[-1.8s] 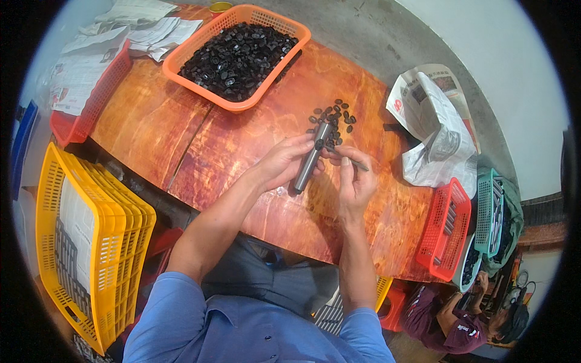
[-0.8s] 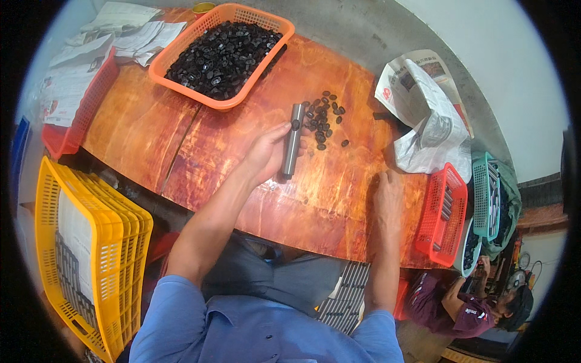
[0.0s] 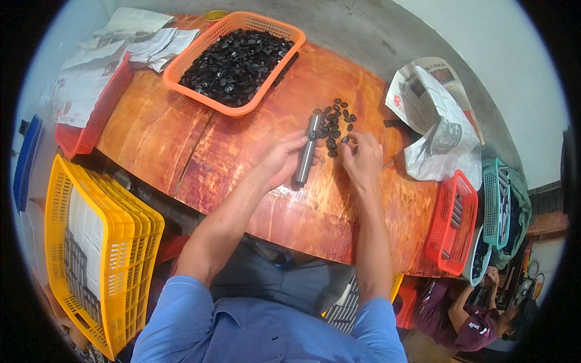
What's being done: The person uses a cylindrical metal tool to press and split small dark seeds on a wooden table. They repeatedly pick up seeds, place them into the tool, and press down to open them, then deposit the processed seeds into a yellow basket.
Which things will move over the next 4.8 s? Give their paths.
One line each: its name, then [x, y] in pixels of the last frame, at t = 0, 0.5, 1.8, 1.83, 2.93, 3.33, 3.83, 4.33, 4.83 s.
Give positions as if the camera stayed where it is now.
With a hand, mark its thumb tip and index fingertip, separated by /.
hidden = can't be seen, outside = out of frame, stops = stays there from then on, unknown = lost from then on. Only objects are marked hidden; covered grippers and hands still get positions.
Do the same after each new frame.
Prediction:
steel tube with side hole: [308, 151] [312, 156] [305, 165] [305, 166] [309, 171] [317, 177] [318, 185] [315, 192] [316, 196]
small black oval piece: [345, 140] [320, 144] hidden hidden hidden hidden hidden hidden hidden
left hand: [305, 135]/[317, 130] [313, 142]/[324, 131] [313, 141]/[325, 147] [313, 142]/[325, 149] [320, 157]/[326, 159] [324, 181]/[326, 172] [320, 195]/[331, 181] [320, 202]/[331, 186] [316, 203]/[327, 190]
right hand: [345, 146]/[348, 137] [323, 151]/[324, 138] [334, 150]/[336, 137] [334, 150]/[336, 137] [337, 144]/[336, 129] [343, 167]/[337, 156] [343, 194]/[339, 182] [340, 202]/[343, 193] [337, 175]/[340, 177]

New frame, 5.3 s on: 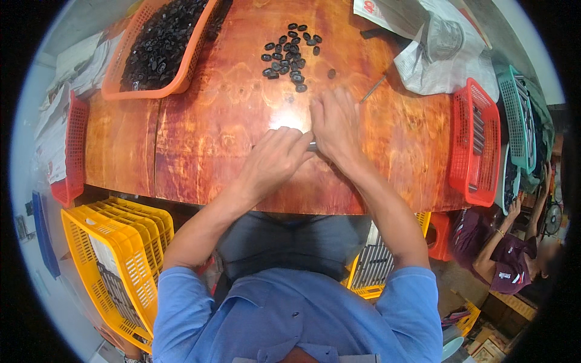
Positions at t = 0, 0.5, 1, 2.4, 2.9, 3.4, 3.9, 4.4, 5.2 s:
steel tube with side hole: [298, 146] [295, 150] [297, 133] [103, 178] [108, 284] [133, 290] [130, 291] [127, 289] hidden
left hand: [307, 158]/[308, 138] [306, 162]/[307, 144] [303, 125]/[302, 120] [117, 185]/[96, 170] [109, 277]/[103, 275] [136, 288]/[131, 288] [135, 286]/[124, 283] [133, 290]/[119, 282] [209, 151]/[201, 129]
right hand: [315, 102]/[321, 104] [318, 106]/[322, 110] [347, 89]/[335, 100] [357, 74]/[346, 80] [354, 76]/[350, 83] [354, 75]/[352, 88] [350, 77]/[350, 91] [340, 89]/[339, 102] [400, 117]/[399, 110]

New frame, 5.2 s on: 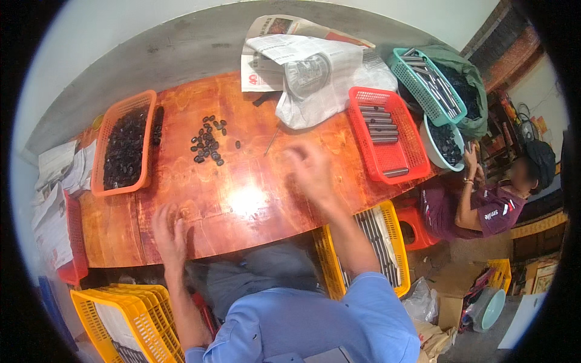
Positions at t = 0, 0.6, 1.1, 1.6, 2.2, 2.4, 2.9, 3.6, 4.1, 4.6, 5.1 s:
steel tube with side hole: hidden [391, 155] [395, 138] [240, 195] [212, 203] [215, 204] [216, 203] [219, 203] [221, 203] stops
small black oval piece: hidden hidden hidden hidden hidden [223, 144] [239, 159] [255, 164] [256, 165] [221, 193] [216, 197]
left hand: [176, 223]/[166, 208] [199, 218]/[194, 209] [200, 218]/[196, 209] [227, 205]/[226, 191] [208, 198]/[212, 188] [210, 198]/[213, 187] [212, 199]/[215, 185] stops
right hand: [288, 152]/[288, 148] [394, 150]/[390, 142] [400, 148]/[404, 141] [247, 210]/[253, 197] [224, 158]/[227, 147] [221, 150]/[223, 143] [238, 152]/[237, 153] [258, 168]/[255, 159] [258, 168]/[258, 160] [226, 198]/[222, 187] [222, 200]/[217, 191]

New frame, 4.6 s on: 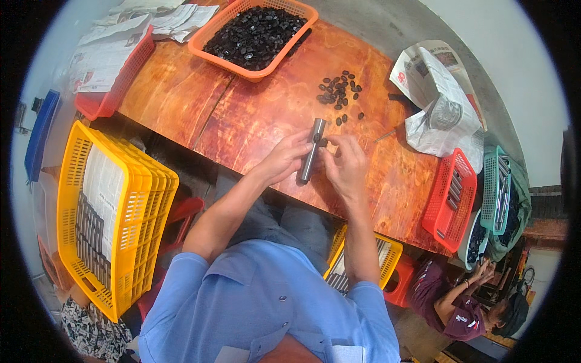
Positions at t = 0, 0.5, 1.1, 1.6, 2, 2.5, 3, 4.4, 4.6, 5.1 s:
steel tube with side hole: [311, 151] [313, 154] [306, 162] [308, 164] [312, 161] [315, 149] [315, 152] [318, 158] [316, 154] [312, 145]
left hand: [311, 143]/[321, 129] [313, 145]/[322, 131] [314, 144]/[321, 149] [323, 153]/[326, 157] [322, 160]/[326, 151] [322, 157]/[329, 142] [322, 161]/[329, 147] [319, 165]/[325, 152] [318, 162]/[323, 150] [324, 150]/[323, 144]
right hand: [325, 151]/[330, 139] [322, 149]/[325, 139] [322, 143]/[326, 132] [330, 144]/[330, 137] [341, 147]/[342, 137] [342, 147]/[340, 140] [341, 157]/[340, 149] [337, 133]/[342, 126] [332, 131]/[340, 124] [354, 126]/[347, 126]

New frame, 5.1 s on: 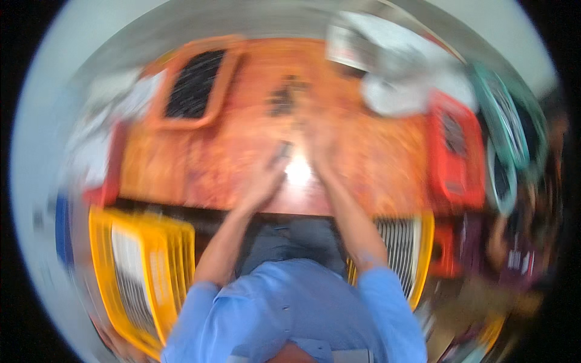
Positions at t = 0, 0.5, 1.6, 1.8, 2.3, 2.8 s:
steel tube with side hole: [277, 160] [223, 206] [150, 295] [151, 299] stops
left hand: [288, 159]/[289, 153] [224, 201]/[224, 193] [153, 296]/[147, 290] [151, 298]/[145, 292] [152, 305]/[145, 299] [154, 304]/[148, 301]
right hand: [310, 123]/[306, 125] [315, 110]/[316, 117] [314, 110]/[318, 114] [315, 110]/[319, 116] [317, 109]/[322, 118] [318, 109]/[319, 114]

